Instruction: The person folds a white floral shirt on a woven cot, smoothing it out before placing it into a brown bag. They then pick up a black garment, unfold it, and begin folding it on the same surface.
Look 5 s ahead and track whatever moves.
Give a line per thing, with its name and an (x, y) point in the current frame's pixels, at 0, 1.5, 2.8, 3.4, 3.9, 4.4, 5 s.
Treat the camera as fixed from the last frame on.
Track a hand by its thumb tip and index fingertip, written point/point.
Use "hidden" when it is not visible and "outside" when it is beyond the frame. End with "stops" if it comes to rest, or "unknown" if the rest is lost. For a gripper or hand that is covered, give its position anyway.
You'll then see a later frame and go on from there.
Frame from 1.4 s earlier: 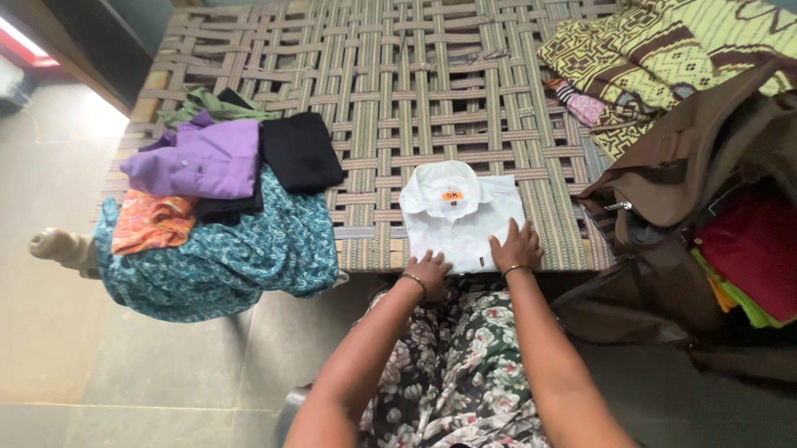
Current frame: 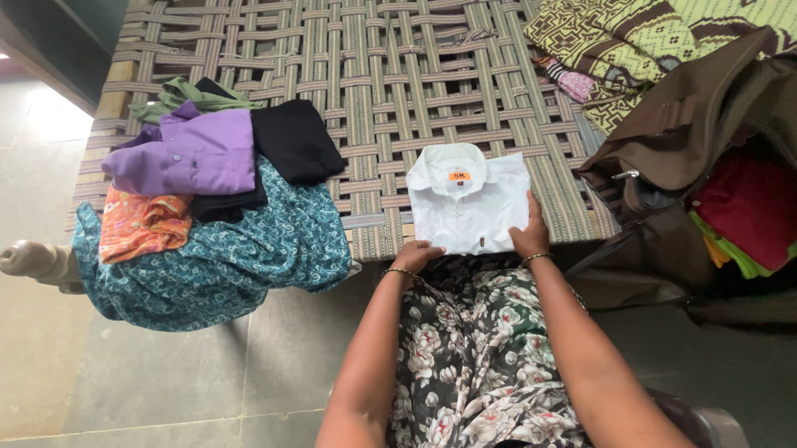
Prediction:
white collared shirt: (468, 203) (492, 192) (749, 248) (755, 258) outside (728, 191) (736, 186)
brown duffel bag: (704, 193) (704, 193) (781, 160) outside outside outside outside
left hand: (444, 251)/(431, 246) (459, 233)/(455, 221) (573, 286)/(578, 259) (602, 275)/(618, 267) (630, 246)/(661, 226) (615, 251)/(644, 231) (611, 250)/(637, 229)
right hand: (513, 227)/(530, 190) (507, 213)/(522, 215) (752, 297)/(764, 296) (750, 308)/(764, 307) (787, 241)/outside (739, 230)/(738, 236) (638, 222)/(675, 184)

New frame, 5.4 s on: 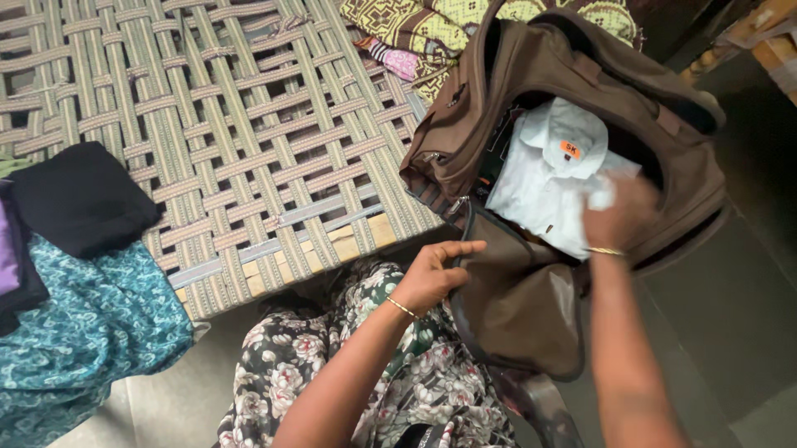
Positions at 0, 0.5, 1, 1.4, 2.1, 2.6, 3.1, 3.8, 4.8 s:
white collared shirt: (557, 178) (557, 178) (557, 178) (557, 178) (542, 105) (534, 102) (531, 109) (541, 106) (541, 106)
brown duffel bag: (563, 162) (572, 141) (518, 111) (515, 101) (513, 92) (513, 93) (515, 93) (515, 107) (466, 123)
left hand: (465, 278)/(485, 248) (454, 261)/(471, 227) (478, 271)/(484, 233) (481, 278)/(483, 237) (459, 289)/(467, 247) (457, 284)/(464, 243) (457, 288)/(467, 246) (452, 331)/(443, 262) (268, 351)/(224, 310)
right hand: (583, 195)/(603, 180) (694, 160)/(714, 140) (653, 63)/(692, 28) (486, 144)/(474, 124) (484, 160)/(494, 116) (477, 155)/(480, 124) (469, 169)/(470, 147) (511, 188)/(504, 158) (430, 288)/(411, 254)

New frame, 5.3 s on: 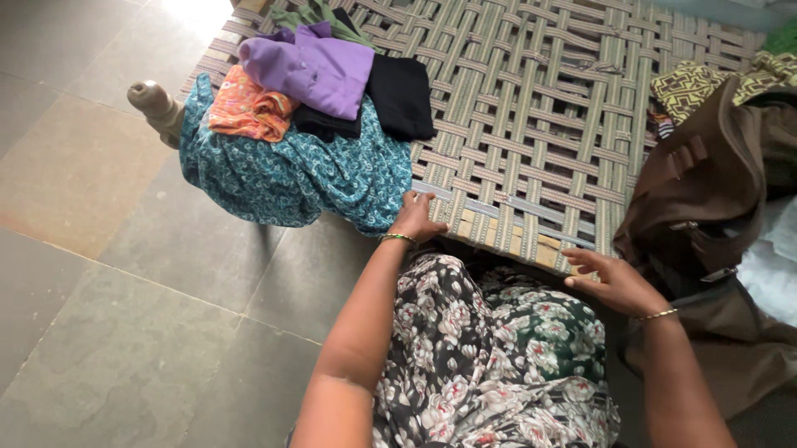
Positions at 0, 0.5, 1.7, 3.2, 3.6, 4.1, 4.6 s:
black garment: (400, 96) (400, 96) (404, 85) (451, 197) (467, 199) (503, 207) (487, 215)
left hand: (444, 230)/(428, 194) (452, 224)/(438, 188) (447, 223)/(433, 191) (430, 170)/(441, 171) (433, 171)/(441, 164) (473, 225)/(474, 184) (457, 200)/(454, 153)
right hand: (568, 284)/(565, 254) (483, 230)/(477, 210) (431, 144)/(428, 114) (442, 242)/(487, 184) (494, 187)/(498, 170) (538, 188)/(527, 179) (522, 187)/(498, 181)

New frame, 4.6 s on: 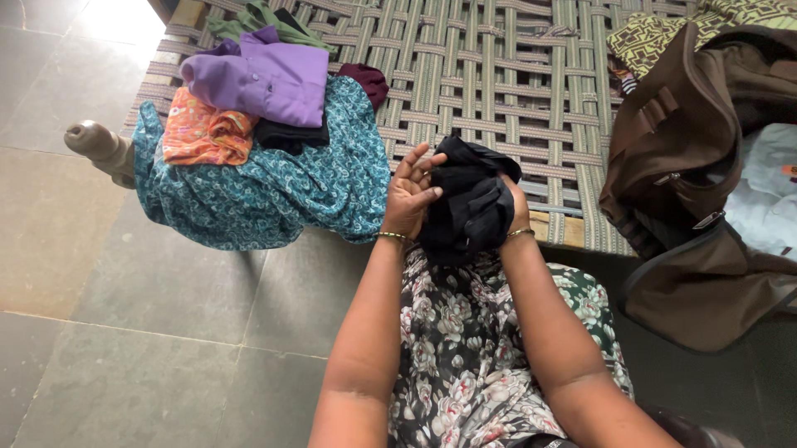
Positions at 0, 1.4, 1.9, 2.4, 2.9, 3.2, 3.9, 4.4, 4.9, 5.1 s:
black garment: (470, 199) (410, 187) (427, 180) (407, 180) (444, 182) (487, 178) (446, 197) (480, 218) (541, 249) (542, 255)
left hand: (439, 193)/(427, 146) (390, 157)/(392, 149) (434, 171)/(436, 169) (386, 154)/(388, 146) (420, 172)/(428, 153) (452, 218)/(465, 164) (443, 188)/(436, 189) (448, 202)/(457, 185) (427, 199)/(431, 191) (429, 201)/(432, 195)
right hand: (499, 166)/(475, 165) (495, 177)/(490, 169) (443, 184)/(446, 168) (469, 171)/(473, 163) (477, 152)/(465, 148) (516, 139)/(499, 143) (439, 230)/(462, 187) (517, 184)/(508, 174) (625, 240)/(633, 210) (657, 261)/(652, 240)

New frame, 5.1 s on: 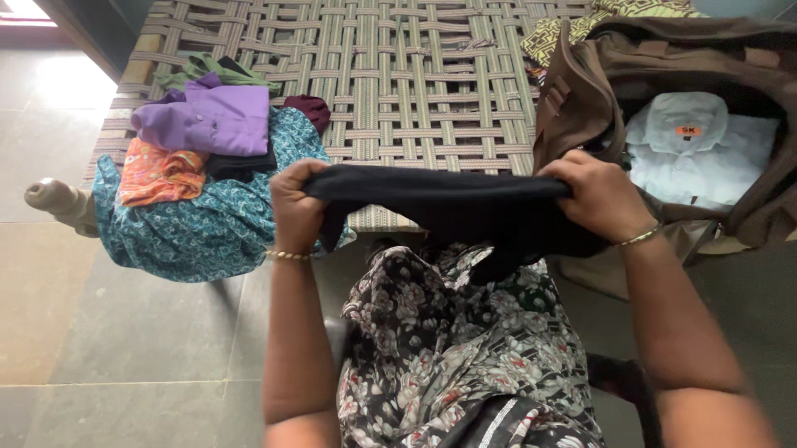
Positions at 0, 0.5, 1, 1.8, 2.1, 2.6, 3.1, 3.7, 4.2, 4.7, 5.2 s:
black garment: (455, 212) (352, 257) (397, 180) (399, 167) (396, 166) (390, 163) stops
left hand: (336, 182)/(336, 176) (155, 238)/(163, 245) (239, 126)/(245, 112) (303, 218)/(309, 217) (307, 224)/(312, 216) (382, 214)/(375, 197) (333, 243)/(320, 192) (335, 217)/(323, 190) (339, 189)/(314, 172) (345, 187)/(319, 172) (347, 186)/(322, 171)
right hand: (553, 196)/(542, 177) (607, 201)/(577, 178) (565, 107)/(552, 98) (506, 204)/(498, 201) (510, 207)/(501, 202) (446, 194)/(445, 178) (465, 194)/(467, 174) (468, 188)/(471, 170) (467, 187)/(469, 171) (471, 182)/(470, 165) (380, 169)/(374, 151)

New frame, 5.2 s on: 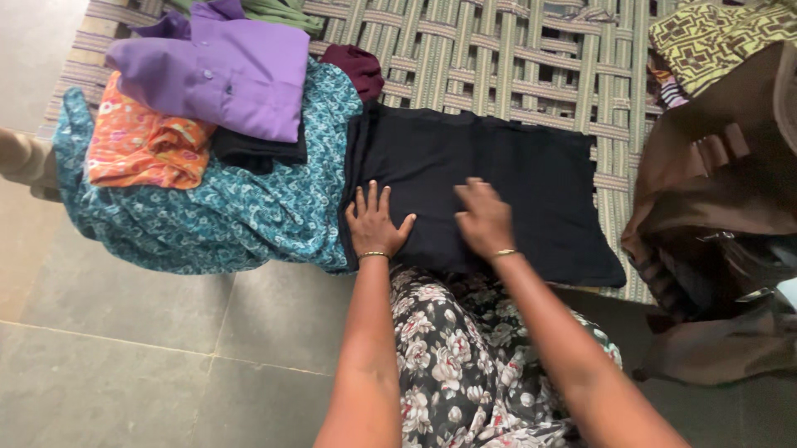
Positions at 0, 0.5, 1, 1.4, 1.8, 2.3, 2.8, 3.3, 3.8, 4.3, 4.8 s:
left hand: (411, 217)/(384, 187) (410, 220)/(384, 190) (405, 221)/(382, 192) (406, 222)/(383, 194) (405, 221)/(383, 195) (403, 219)/(381, 192) (401, 214)/(377, 187) (402, 219)/(378, 192) (399, 219)/(374, 193) (401, 215)/(378, 190) (386, 164)/(357, 139)
right hand: (463, 214)/(462, 189) (551, 207)/(574, 182) (414, 219)/(415, 183) (476, 199)/(496, 170) (494, 194)/(517, 168) (483, 168)/(498, 142) (497, 225)/(510, 194) (508, 243)/(517, 222) stops

